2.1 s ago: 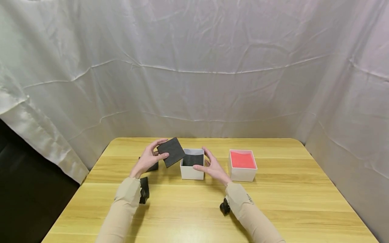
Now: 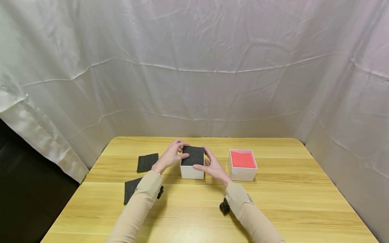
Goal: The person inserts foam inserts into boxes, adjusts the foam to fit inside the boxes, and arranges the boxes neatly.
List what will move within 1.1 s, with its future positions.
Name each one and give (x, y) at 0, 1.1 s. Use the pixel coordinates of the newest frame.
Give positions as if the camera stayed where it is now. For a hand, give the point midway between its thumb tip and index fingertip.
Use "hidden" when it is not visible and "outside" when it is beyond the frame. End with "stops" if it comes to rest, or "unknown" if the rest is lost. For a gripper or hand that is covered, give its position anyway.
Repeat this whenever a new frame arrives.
left hand: (190, 150) (198, 156)

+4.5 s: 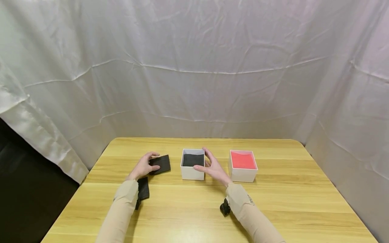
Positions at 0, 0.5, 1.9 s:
black square foam insert: (160, 165) (162, 166) (170, 148)
left hand: (161, 161) (162, 162) (166, 143)

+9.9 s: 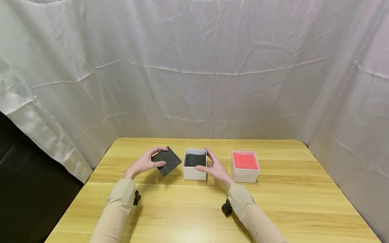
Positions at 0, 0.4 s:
black square foam insert: (167, 161) (169, 152)
left hand: (168, 157) (165, 148)

